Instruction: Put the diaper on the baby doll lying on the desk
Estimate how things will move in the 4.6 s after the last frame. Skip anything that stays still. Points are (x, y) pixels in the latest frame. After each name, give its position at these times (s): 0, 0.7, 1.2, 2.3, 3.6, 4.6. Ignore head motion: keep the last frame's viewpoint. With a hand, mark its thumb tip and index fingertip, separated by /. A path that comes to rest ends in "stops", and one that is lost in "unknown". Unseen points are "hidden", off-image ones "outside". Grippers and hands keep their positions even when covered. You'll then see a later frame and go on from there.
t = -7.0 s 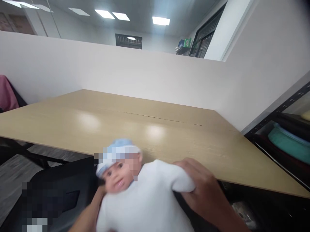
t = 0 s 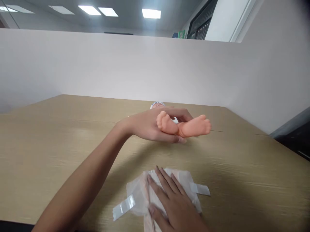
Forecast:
baby doll in white outfit: (170, 126) (168, 119) (158, 127) (158, 133) (158, 129) (158, 129)
white disposable diaper: (162, 201) (160, 179) (159, 165) (160, 160) (156, 132) (156, 138)
left hand: (184, 143)/(190, 135) (175, 135)/(184, 121) (173, 152)/(181, 140) (131, 174)/(149, 173) (150, 115)/(145, 121) (143, 123)/(146, 125)

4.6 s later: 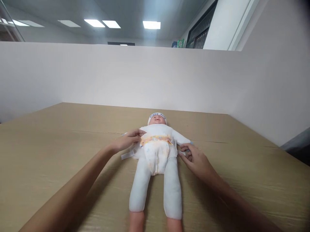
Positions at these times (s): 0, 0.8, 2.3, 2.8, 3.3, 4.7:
left hand: (143, 137)/(146, 138) (180, 156)/(175, 145) (171, 151)/(175, 128) (169, 152)/(174, 134) (169, 153)/(175, 134) (133, 145)/(125, 153)
right hand: (180, 153)/(180, 149) (183, 156)/(187, 158) (167, 138)/(175, 147) (173, 138)/(182, 145) (168, 137)/(170, 144) (145, 138)/(143, 137)

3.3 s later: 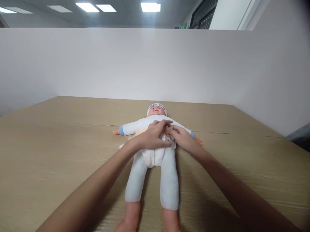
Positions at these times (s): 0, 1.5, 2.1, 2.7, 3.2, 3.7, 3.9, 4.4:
left hand: (167, 144)/(174, 125) (130, 137)/(122, 145) (135, 128)/(129, 136) (147, 122)/(149, 136) (145, 132)/(144, 128) (145, 132)/(143, 131) (140, 131)/(138, 128) (146, 144)/(152, 132)
right hand: (166, 128)/(169, 135) (143, 129)/(140, 128) (137, 138)/(147, 142) (152, 127)/(159, 135) (154, 130)/(159, 136) (154, 132)/(162, 136) (155, 133)/(160, 135) (158, 137)/(154, 135)

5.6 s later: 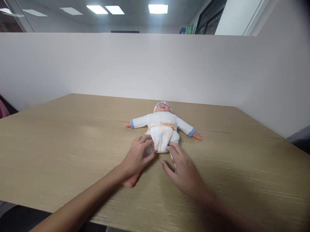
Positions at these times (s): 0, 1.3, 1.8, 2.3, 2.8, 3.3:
left hand: (157, 151)/(155, 152) (158, 148)/(156, 148) (157, 145)/(156, 143) stops
right hand: (164, 161)/(161, 150) (166, 157)/(164, 151) (168, 152)/(174, 146) (172, 148)/(176, 150) (174, 148)/(180, 147) (173, 149)/(173, 149)

